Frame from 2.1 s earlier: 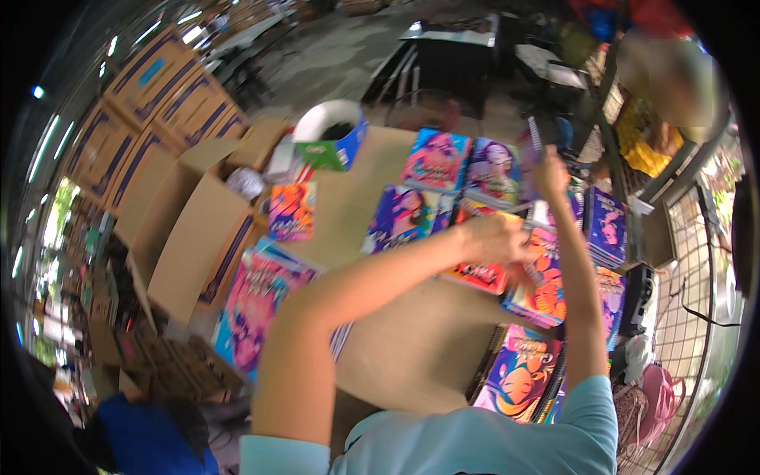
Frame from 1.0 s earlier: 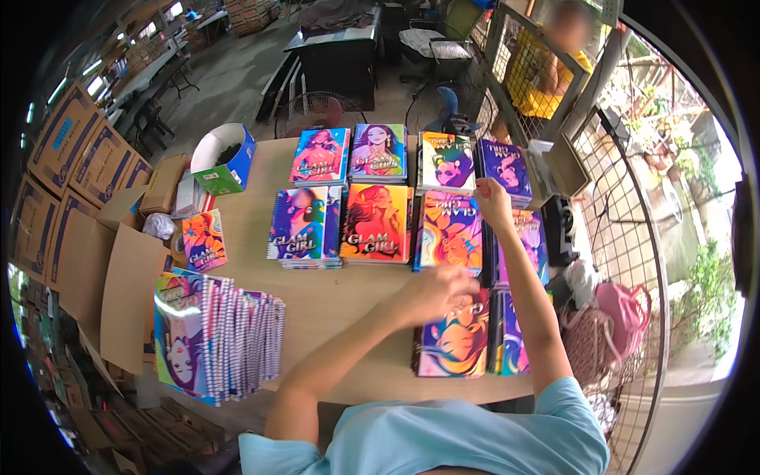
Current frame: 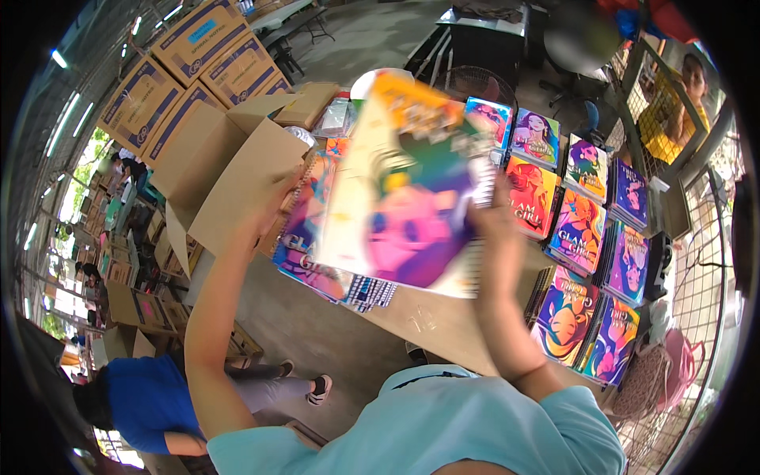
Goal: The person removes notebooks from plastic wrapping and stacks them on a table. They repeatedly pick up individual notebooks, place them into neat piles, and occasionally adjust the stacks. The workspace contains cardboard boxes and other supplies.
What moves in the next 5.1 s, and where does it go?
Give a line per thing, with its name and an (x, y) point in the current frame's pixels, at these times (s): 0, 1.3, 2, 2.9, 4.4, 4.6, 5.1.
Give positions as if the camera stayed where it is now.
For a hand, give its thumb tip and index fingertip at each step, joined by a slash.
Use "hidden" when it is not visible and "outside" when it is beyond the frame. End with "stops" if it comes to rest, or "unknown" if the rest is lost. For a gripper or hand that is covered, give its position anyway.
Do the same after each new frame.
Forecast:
cream notebook with green-haired girl: (410, 190) (315, 220) hidden hidden hidden hidden hidden
violet and blue Glam Girl notebook: (627, 264) (635, 262) (277, 220) hidden hidden hidden hidden
dark purple Glam Girl notebook: (631, 192) (637, 197) (363, 214) (301, 218) hidden hidden hidden
yellow and indigo rainbow notebook: (610, 341) (610, 341) (610, 341) (611, 346) (316, 205) stops
indigo and teal Glam Girl notebook: (468, 171) (468, 171) (468, 171) (468, 171) (468, 171) (465, 173) (451, 171)
pink and cyan Glam Girl notebook: (489, 122) (489, 122) (489, 122) (489, 122) (489, 122) (484, 129) (521, 70)
left hand: (300, 168)/(307, 169) (646, 275)/(653, 273) (282, 194)/(293, 188) (583, 334)/(585, 334) (443, 184)/(419, 171) (445, 187)/(428, 169) (390, 216)/(371, 166)
right hand: (477, 202)/(495, 171) (646, 201)/(655, 200) (412, 228)/(436, 190) (622, 354)/(632, 354) (483, 145)/(476, 129) (466, 128)/(453, 122) (540, 73)/(544, 61)

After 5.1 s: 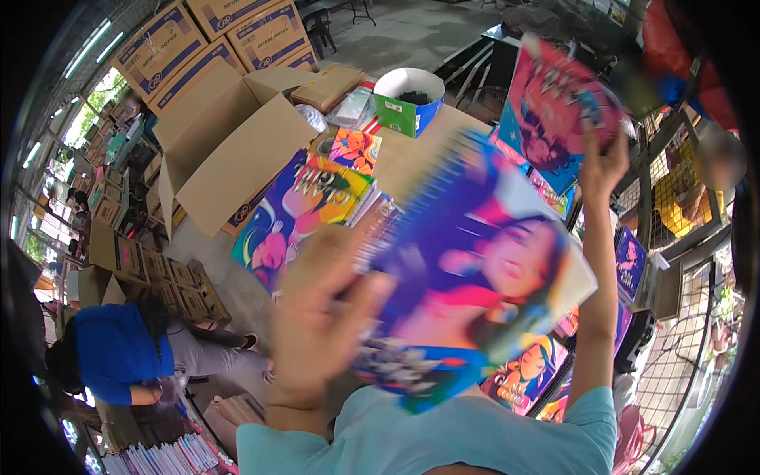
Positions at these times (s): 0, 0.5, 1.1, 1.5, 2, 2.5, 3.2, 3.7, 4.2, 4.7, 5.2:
pink and cyan Glam Girl notebook: (560, 113) (296, 219) (286, 244) (286, 244) (286, 244) hidden hidden hidden hidden hidden hidden
red-orange Glam Girl notebook: (523, 242) (523, 242) (523, 242) (532, 229) (246, 217) hidden hidden hidden hidden hidden hidden
green notebook with purple-haired girl: (550, 180) (550, 180) (550, 180) (552, 174) (390, 175) (293, 232) (293, 232) hidden hidden hidden hidden
orange, pink and blue notebook: (567, 285) (567, 285) (567, 285) (567, 285) (567, 285) (567, 285) (578, 274) (223, 219) hidden hidden hidden
cream notebook with green-haired girl: (594, 223) (594, 223) (594, 223) (594, 223) (594, 223) (594, 223) (595, 220) (324, 193) (314, 211) stops
violet and blue Glam Girl notebook: (608, 326) (608, 326) (608, 326) (608, 326) (608, 326) (608, 326) (608, 326) (608, 326) (608, 326) (608, 326) (455, 295)
dark purple Glam Girl notebook: (629, 261) (629, 261) (629, 261) (629, 261) (629, 261) (629, 261) (629, 261) (629, 261) (629, 261) (622, 256) (657, 238)
left hand: (377, 268)/(368, 203) (241, 179)/(266, 183) (515, 239)/(503, 227) (511, 245)/(514, 231) (231, 184)/(243, 172) (248, 253)/(257, 215) (556, 288)/(560, 265) (228, 173)/(250, 160) (312, 349)/(327, 304) (586, 333)/(582, 319) (351, 260)/(353, 206)
right hand: (582, 125)/(590, 113) (347, 196)/(411, 172) (538, 190)/(529, 172) (541, 178)/(536, 174) (528, 121)/(520, 117) (501, 211)/(520, 196) (589, 217)/(586, 211) (433, 163)/(444, 150) (567, 250)/(585, 233) (612, 265)/(604, 249) (690, 249)/(693, 232)

